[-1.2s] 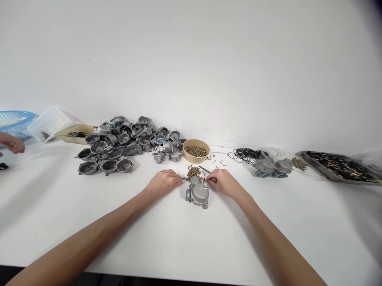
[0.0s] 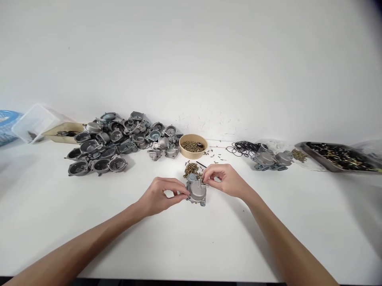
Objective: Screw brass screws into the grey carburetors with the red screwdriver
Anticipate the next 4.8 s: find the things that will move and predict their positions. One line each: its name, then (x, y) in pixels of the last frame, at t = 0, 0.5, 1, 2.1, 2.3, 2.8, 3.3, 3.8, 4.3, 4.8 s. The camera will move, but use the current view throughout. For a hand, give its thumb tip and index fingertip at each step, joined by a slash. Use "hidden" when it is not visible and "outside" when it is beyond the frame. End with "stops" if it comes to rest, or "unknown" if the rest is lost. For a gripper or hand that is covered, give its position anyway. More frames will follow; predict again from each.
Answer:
brass screw: (202, 182) (203, 183) (203, 183) (204, 186) (204, 187) (204, 188) (205, 189) (208, 190) (209, 192) (209, 197)
right hand: (206, 181)/(205, 183) (205, 183)/(205, 185) (205, 183)/(205, 184) (207, 186)/(204, 187) (206, 187)/(205, 188) (205, 188)/(205, 189) (206, 187)/(206, 190) (211, 189)/(211, 191) (213, 191)/(210, 195) (213, 197)/(211, 201)

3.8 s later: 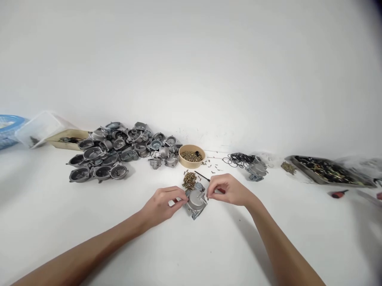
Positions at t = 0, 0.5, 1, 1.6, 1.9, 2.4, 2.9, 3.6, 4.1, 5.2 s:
red screwdriver: (214, 184) (214, 184) (214, 184) (214, 184) (214, 184) (214, 184) (214, 184) (214, 184) (214, 184) (224, 168)
black plastic clip: (198, 153) (198, 153) (198, 153) (198, 153) (197, 153) (196, 151) (189, 174) (38, 160) (61, 168) (61, 168)
left hand: (185, 201)/(189, 204) (185, 200)/(188, 202) (185, 200)/(188, 202) (186, 200)/(189, 202) (185, 200)/(189, 201) (185, 201)/(188, 198) (173, 183)/(171, 173) (54, 153)/(46, 158) (161, 168)/(161, 160) (198, 219)/(198, 193)
right hand: (209, 197)/(209, 199) (211, 200)/(209, 203) (212, 205)/(210, 209) (207, 170)/(206, 172) (198, 155)/(193, 151) (192, 152)/(192, 149) (188, 172)/(187, 171) (215, 169)/(215, 170) (224, 174)/(223, 177) (228, 171)/(226, 168)

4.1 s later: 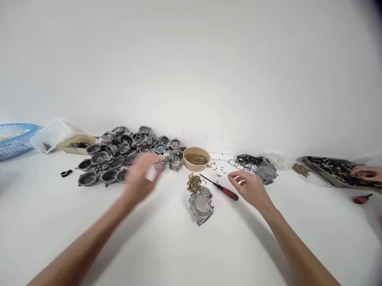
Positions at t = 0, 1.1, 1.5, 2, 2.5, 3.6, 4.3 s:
grey carburetor: (201, 206) (199, 206) (197, 205) (196, 201) stops
red screwdriver: (223, 188) (230, 172) (229, 174) (218, 172) (222, 176) (214, 173) (216, 172)
left hand: (165, 171)/(164, 163) (203, 224)/(203, 196) (201, 222)/(200, 195) (200, 216)/(199, 192) stops
right hand: (229, 177)/(228, 180) (233, 174)/(231, 170) (245, 156)/(239, 162) (222, 166)/(224, 175) (224, 173)/(226, 183) (211, 177)/(192, 172) (211, 180)/(201, 177)

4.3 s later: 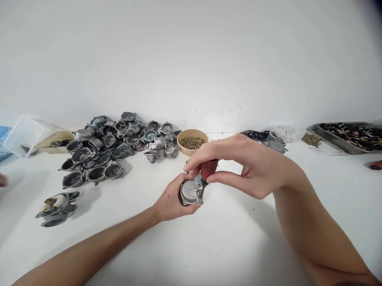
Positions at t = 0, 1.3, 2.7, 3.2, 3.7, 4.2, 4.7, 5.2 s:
red screwdriver: (207, 170) (206, 166) (209, 155) (269, 128) (270, 133) (277, 132) (270, 133) (256, 145)
black plastic clip: hidden hidden hidden hidden hidden hidden (242, 132) (231, 141)
left hand: (199, 204)/(195, 181) (198, 205)/(194, 182) (198, 204)/(193, 182) (198, 207)/(195, 181) (197, 210)/(195, 182) stops
right hand: (204, 176)/(188, 174) (204, 176)/(183, 163) (203, 165)/(193, 141) (234, 125)/(233, 124) (231, 125)/(230, 123) (243, 133)/(246, 129) (239, 131)/(243, 127) unknown

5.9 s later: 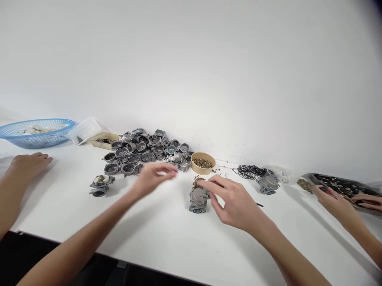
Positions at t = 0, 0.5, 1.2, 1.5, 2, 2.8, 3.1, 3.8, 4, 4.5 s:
red screwdriver: (255, 203) (250, 178) (239, 172) (223, 173) (220, 174) (216, 174) (217, 178) (219, 175) stops
left hand: (172, 172)/(172, 171) (101, 165)/(96, 167) (204, 212)/(208, 188) (202, 209)/(207, 187) (202, 210)/(206, 188) (202, 210)/(205, 190) stops
right hand: (213, 193)/(200, 186) (247, 178)/(234, 163) (244, 163)/(234, 162) (228, 164)/(220, 167) (223, 167)/(216, 169) (214, 180)/(206, 164) (215, 184)/(206, 172) (217, 181)/(208, 168) (220, 181)/(208, 168) (213, 182)/(208, 167)

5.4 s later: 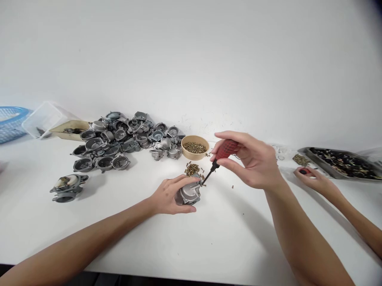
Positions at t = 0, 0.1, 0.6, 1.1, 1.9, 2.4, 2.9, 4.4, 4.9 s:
red screwdriver: (220, 156) (223, 154) (206, 166) (198, 175) (197, 177) (204, 177) (198, 181) (199, 175) (195, 180)
left hand: (195, 208)/(197, 179) (192, 207)/(196, 180) (194, 208)/(188, 185) stops
right hand: (218, 163)/(214, 138) (221, 159)/(219, 134) (206, 172)/(200, 151) (198, 182)/(187, 164) (203, 183)/(185, 165) (198, 187)/(189, 167) (198, 188)/(183, 167) (195, 184)/(190, 156) (198, 185)/(182, 167)

